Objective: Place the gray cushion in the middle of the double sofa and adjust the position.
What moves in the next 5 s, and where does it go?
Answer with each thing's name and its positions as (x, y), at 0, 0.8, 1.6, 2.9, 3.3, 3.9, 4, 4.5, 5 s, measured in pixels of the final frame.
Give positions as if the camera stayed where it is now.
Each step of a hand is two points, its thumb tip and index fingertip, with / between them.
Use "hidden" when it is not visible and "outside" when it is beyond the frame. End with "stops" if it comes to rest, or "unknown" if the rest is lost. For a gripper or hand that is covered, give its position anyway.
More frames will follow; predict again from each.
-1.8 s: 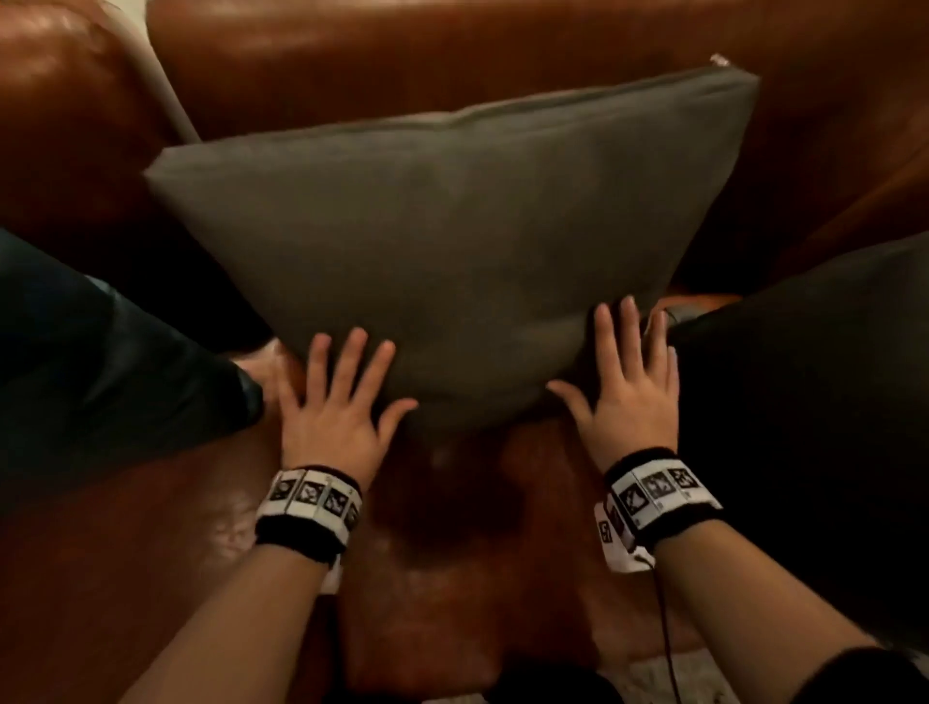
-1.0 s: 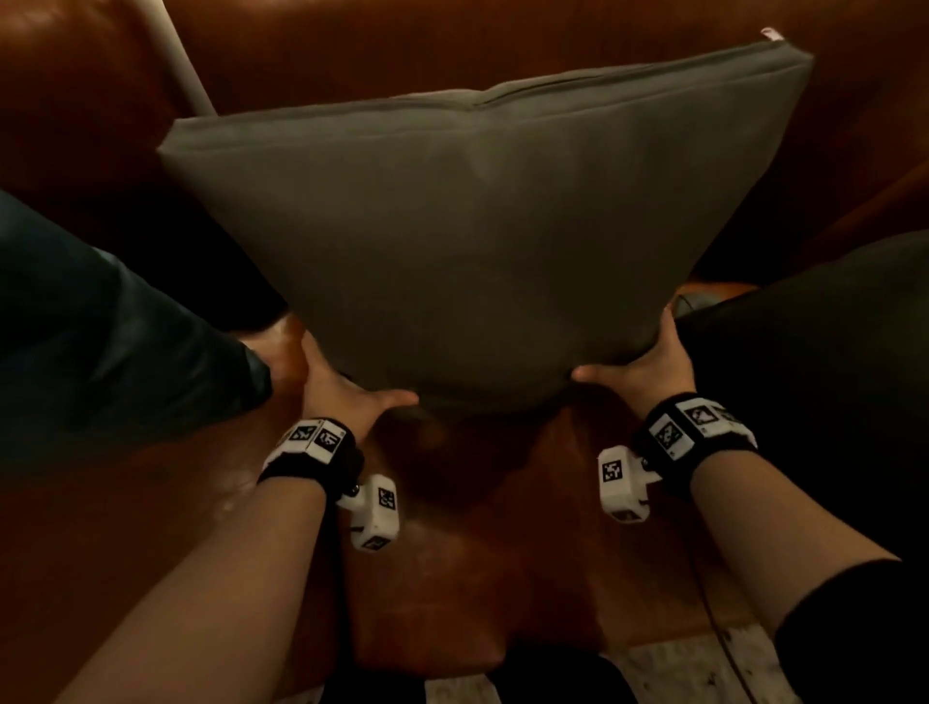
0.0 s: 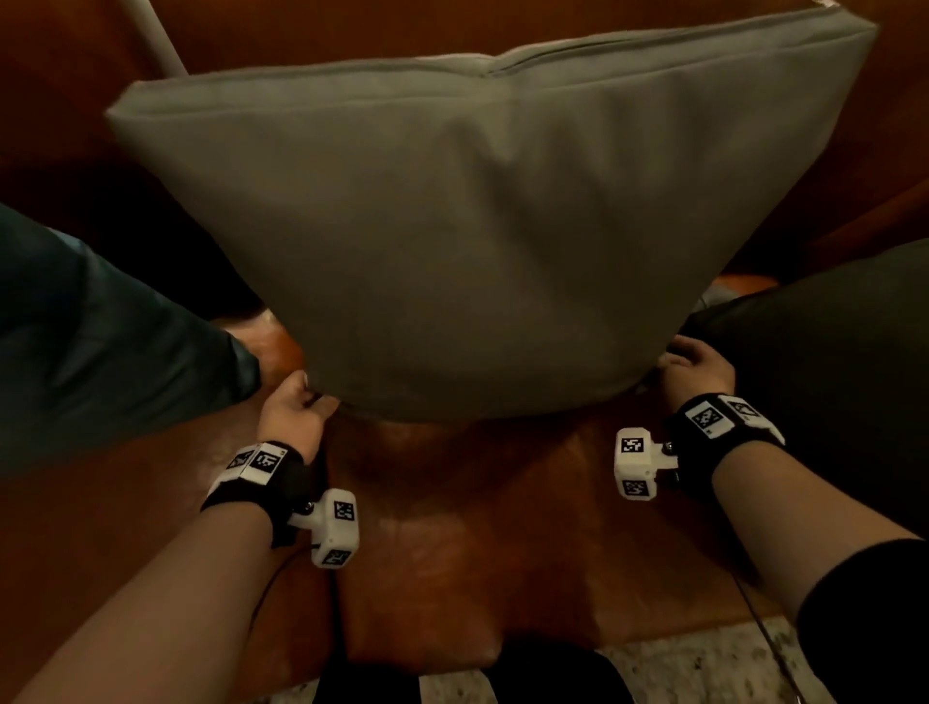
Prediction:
gray cushion: (491, 221) (497, 220) (507, 235) (493, 249) (509, 251) (535, 262) (541, 266) (512, 264) (516, 262)
left hand: (335, 397)/(337, 381) (322, 372)/(321, 361) (299, 350)/(299, 343) (140, 99)/(180, 150) (399, 58)/outside (471, 88)/(457, 101) (499, 86)/(480, 100) (299, 113)/(250, 123) (173, 108)/(150, 84)
right hand: (663, 360)/(664, 341) (660, 364)/(672, 336) (702, 303)/(696, 297) (820, 40)/(770, 93) outside (633, 47)/(628, 33) (667, 50)/(656, 54) (738, 94)/(740, 101) (837, 58)/(815, 66)

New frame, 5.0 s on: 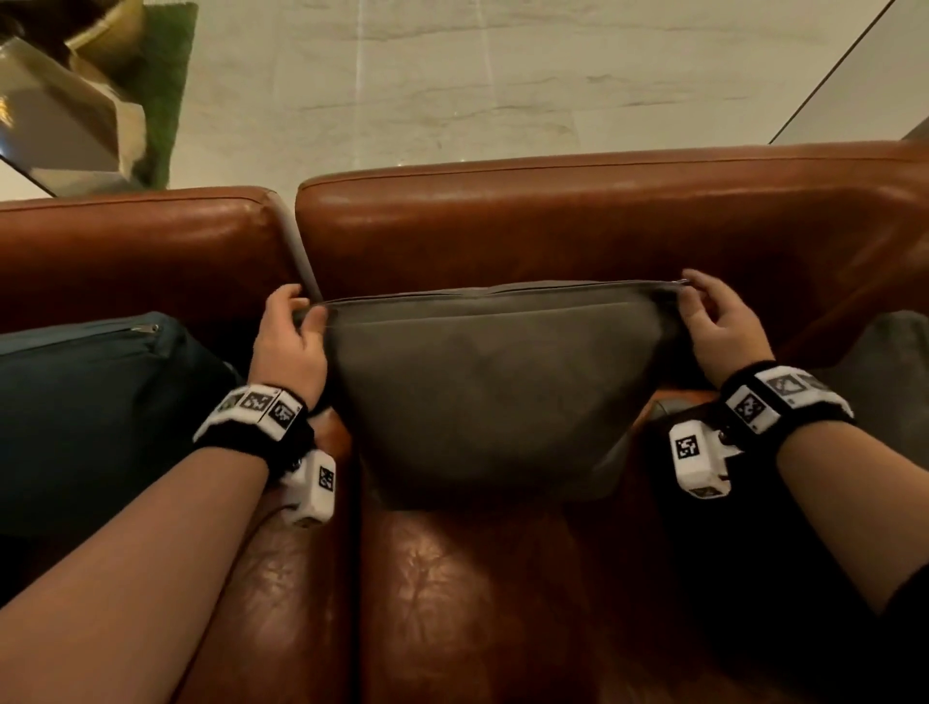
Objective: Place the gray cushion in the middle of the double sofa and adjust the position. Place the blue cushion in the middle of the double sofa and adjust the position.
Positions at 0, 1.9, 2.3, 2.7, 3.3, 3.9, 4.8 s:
gray cushion: (496, 389) (492, 369) (491, 369) (492, 363) (494, 365) (505, 375) (505, 375)
blue cushion: (99, 418) (99, 418) (99, 418) (99, 418) (99, 418) (99, 418) outside
left hand: (318, 308)/(303, 293) (345, 398)/(358, 401) (336, 447)/(329, 443) (367, 447)/(358, 455) (371, 471)/(357, 474) (229, 476)/(232, 450) outside
right hand: (666, 287)/(670, 281) (640, 383)/(639, 377) (638, 410)/(636, 398) (630, 418)/(637, 408) (628, 442)/(637, 438) (406, 434)/(395, 440) (82, 344)/(106, 342)

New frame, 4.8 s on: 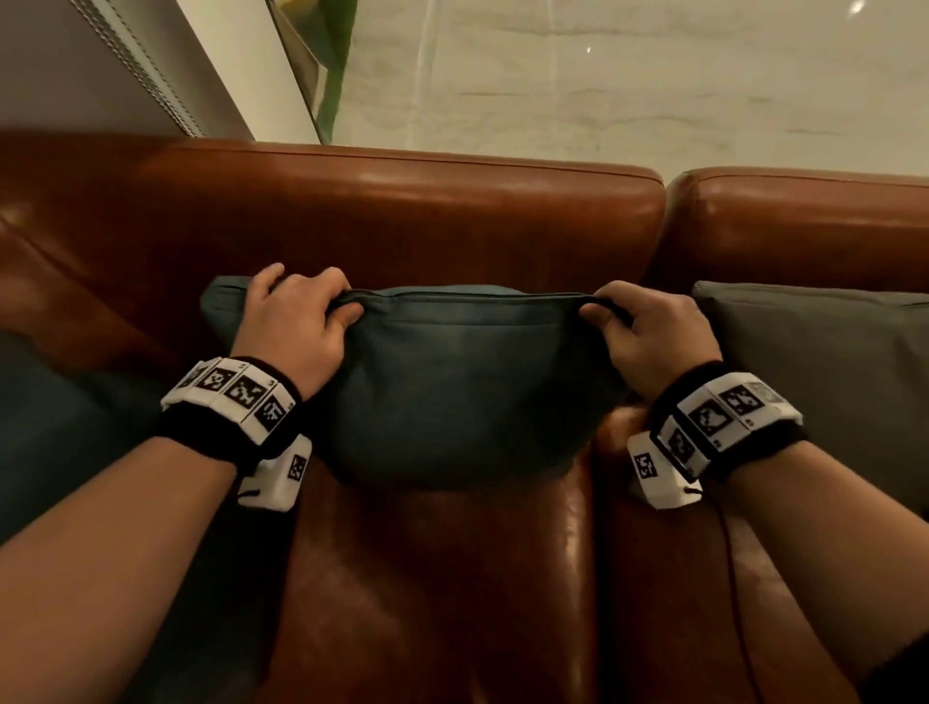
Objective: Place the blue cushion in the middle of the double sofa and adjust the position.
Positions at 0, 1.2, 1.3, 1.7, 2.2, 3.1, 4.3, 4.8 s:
blue cushion: (443, 380) (478, 399) (472, 400) (456, 384) (470, 385) (466, 364) (462, 365) (473, 367)
left hand: (351, 300)/(346, 303) (448, 294)/(443, 283) (441, 287)/(431, 290) (366, 263)/(354, 273) (286, 296)/(301, 291) (307, 335)/(314, 354) (322, 437)/(325, 445) (333, 465)/(321, 477)
right hand: (588, 305)/(588, 306) (480, 306)/(494, 297) (476, 302)/(487, 294) (530, 278)/(546, 268) (676, 342)/(678, 322) (624, 363)/(618, 364) (608, 443)/(604, 440) (612, 472)/(617, 473)

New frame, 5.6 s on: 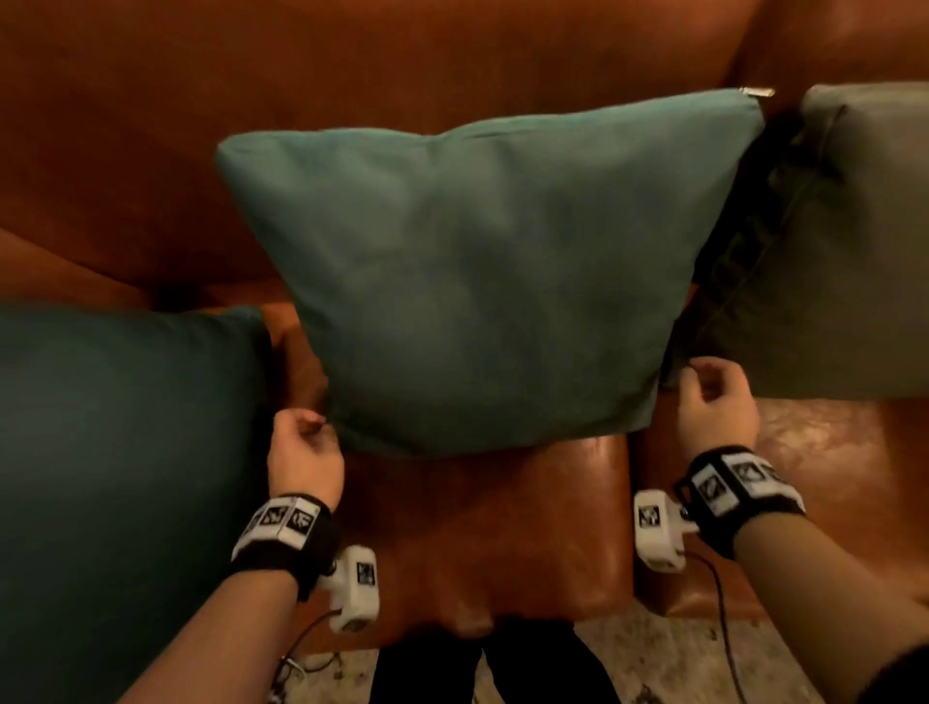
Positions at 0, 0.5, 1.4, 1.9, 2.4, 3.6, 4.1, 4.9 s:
blue cushion: (486, 273) (494, 261) (498, 278) (510, 271) (496, 240) (506, 231) (508, 227) (512, 239)
left hand: (326, 430)/(316, 418) (465, 277)/(458, 198) (455, 119)/(424, 116) (433, 102)/(400, 125) (325, 101)/(266, 136) (209, 127)/(233, 162) (254, 187)/(267, 226) (288, 291)/(310, 297)
right hand: (689, 371)/(693, 365) (526, 276)/(530, 202) (575, 144)/(595, 89) (546, 88)/(545, 86) (658, 72)/(681, 115) (759, 162)/(765, 149) (715, 204)/(707, 199) (660, 298)/(657, 286)

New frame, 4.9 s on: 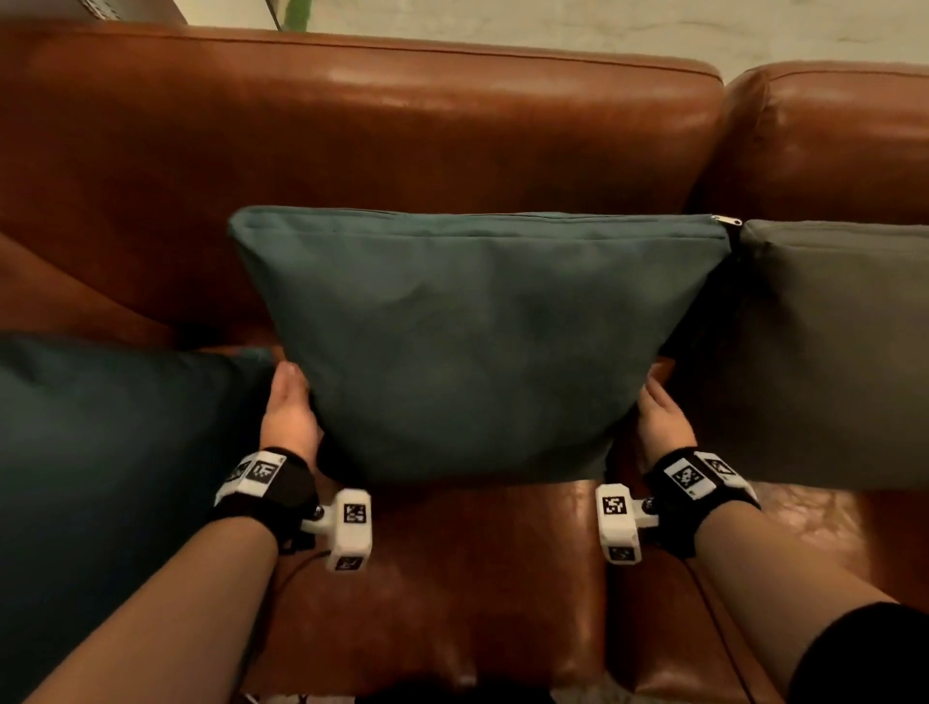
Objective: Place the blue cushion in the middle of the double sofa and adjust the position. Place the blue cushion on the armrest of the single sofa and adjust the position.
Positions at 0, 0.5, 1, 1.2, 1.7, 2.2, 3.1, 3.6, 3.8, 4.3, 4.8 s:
blue cushion: (479, 337) (473, 335) (458, 355) (181, 536) stops
blue cushion: (105, 472) (105, 472) (105, 472) (105, 472) (117, 478) (168, 474) (141, 499) (127, 508) (137, 507) (151, 504) (155, 506)
left hand: (297, 350)/(316, 353) (295, 400)/(311, 394) (326, 405)/(309, 410) (308, 452)/(294, 440) outside outside outside outside outside outside outside
right hand: (631, 378)/(631, 365) (617, 390)/(616, 385) (620, 414)/(625, 404) (612, 444)/(609, 467) outside outside outside outside outside outside outside

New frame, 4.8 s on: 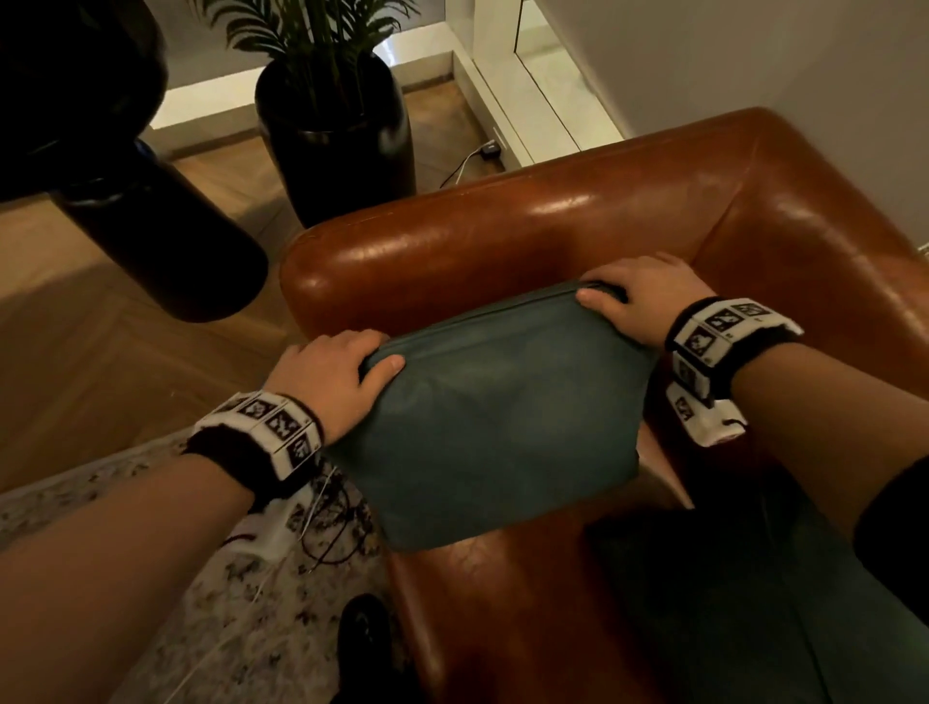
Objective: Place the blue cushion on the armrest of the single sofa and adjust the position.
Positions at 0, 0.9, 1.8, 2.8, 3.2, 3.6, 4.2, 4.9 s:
blue cushion: (493, 409) (495, 397) (496, 401) (486, 397) (487, 380) (482, 386) (477, 385) (485, 390)
left hand: (402, 355)/(391, 350) (302, 408)/(311, 406) (324, 419)/(325, 409) (339, 453)/(345, 445) (367, 462)/(347, 477) (388, 521)/(383, 506) (378, 530)/(374, 528) (352, 513)/(340, 507)
right hand: (580, 292)/(582, 285) (655, 308)/(663, 283) (632, 339)/(626, 322) (659, 394)/(644, 377) (634, 410)/(634, 400) (626, 435)/(621, 426) (632, 471)/(631, 446) (651, 438)/(657, 435)

